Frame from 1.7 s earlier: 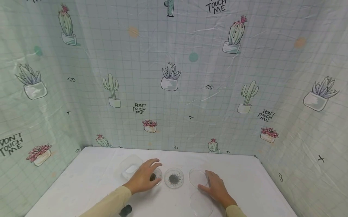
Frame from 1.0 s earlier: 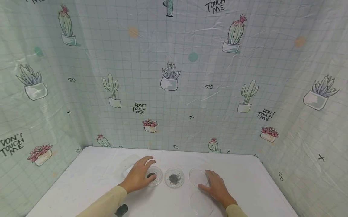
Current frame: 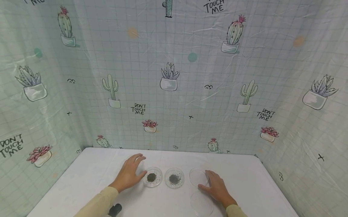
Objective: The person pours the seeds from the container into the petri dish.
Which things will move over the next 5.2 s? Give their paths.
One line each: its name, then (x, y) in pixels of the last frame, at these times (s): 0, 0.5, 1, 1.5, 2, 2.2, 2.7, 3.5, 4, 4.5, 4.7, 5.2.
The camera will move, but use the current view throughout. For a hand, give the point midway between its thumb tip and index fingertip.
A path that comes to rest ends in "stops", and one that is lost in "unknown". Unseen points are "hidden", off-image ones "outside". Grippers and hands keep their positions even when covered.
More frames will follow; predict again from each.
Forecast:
translucent square plastic container: (131, 166) (131, 166) (131, 166) (131, 166) (131, 166) (131, 166) (133, 166) (134, 164) (136, 162) (140, 162) (141, 161) (146, 161)
left hand: (145, 165) (140, 164) (137, 163) unknown

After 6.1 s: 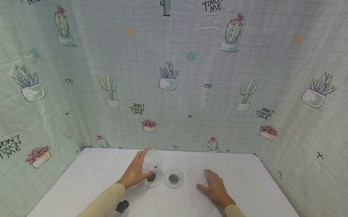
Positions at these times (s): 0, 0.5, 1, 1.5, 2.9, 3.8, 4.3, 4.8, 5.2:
translucent square plastic container: (152, 162) (157, 162) (161, 162) (165, 163) (175, 164) (183, 166) (186, 167) (189, 168) (191, 169)
left hand: (149, 161) (154, 161) (159, 161) (163, 162) (174, 161) (184, 164) (188, 166) (191, 166) (194, 166)

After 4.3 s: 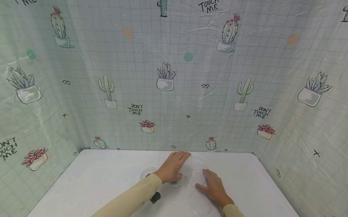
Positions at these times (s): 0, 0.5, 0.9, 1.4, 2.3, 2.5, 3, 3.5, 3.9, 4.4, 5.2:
translucent square plastic container: (185, 167) (188, 168) (190, 169) (192, 170) (191, 169) (189, 169) (185, 167) (181, 165) (177, 163) (172, 162) (164, 161)
left hand: (186, 166) (189, 166) (192, 166) (195, 168) (193, 167) (192, 166) (188, 162) (183, 162) (178, 162) (172, 162) (164, 160)

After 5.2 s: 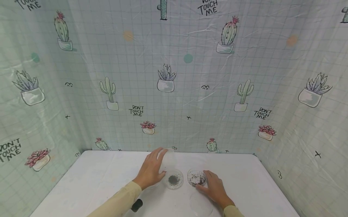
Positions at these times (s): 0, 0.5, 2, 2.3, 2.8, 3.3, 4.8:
translucent square plastic container: (165, 162) (159, 162) (146, 163) (142, 164) (138, 166) (135, 169) (131, 171)
left hand: (165, 161) (159, 162) (143, 164) (140, 165) (136, 166) (133, 167) (153, 171)

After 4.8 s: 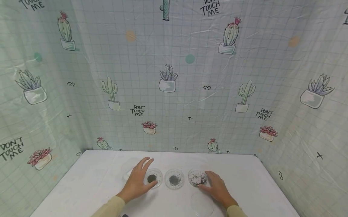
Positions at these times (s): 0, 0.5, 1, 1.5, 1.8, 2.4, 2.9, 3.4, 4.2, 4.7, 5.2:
clear round petri dish lid: (202, 205) (202, 205) (202, 205) (202, 205) (202, 205) (202, 205) (201, 205) (191, 207) (189, 207) (188, 205) (188, 201)
left hand: (154, 171) (165, 178) (171, 185) (177, 191) (182, 196) (190, 205) (192, 209) (182, 210) (192, 209) (192, 208) (191, 201)

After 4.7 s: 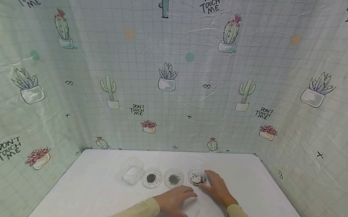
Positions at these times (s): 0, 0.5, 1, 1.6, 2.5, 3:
clear round petri dish lid: (188, 205) (187, 201) (188, 195) (189, 190) (196, 181) (199, 179)
left hand: (192, 208) (191, 201) (191, 195) (192, 190) (200, 185) (201, 181)

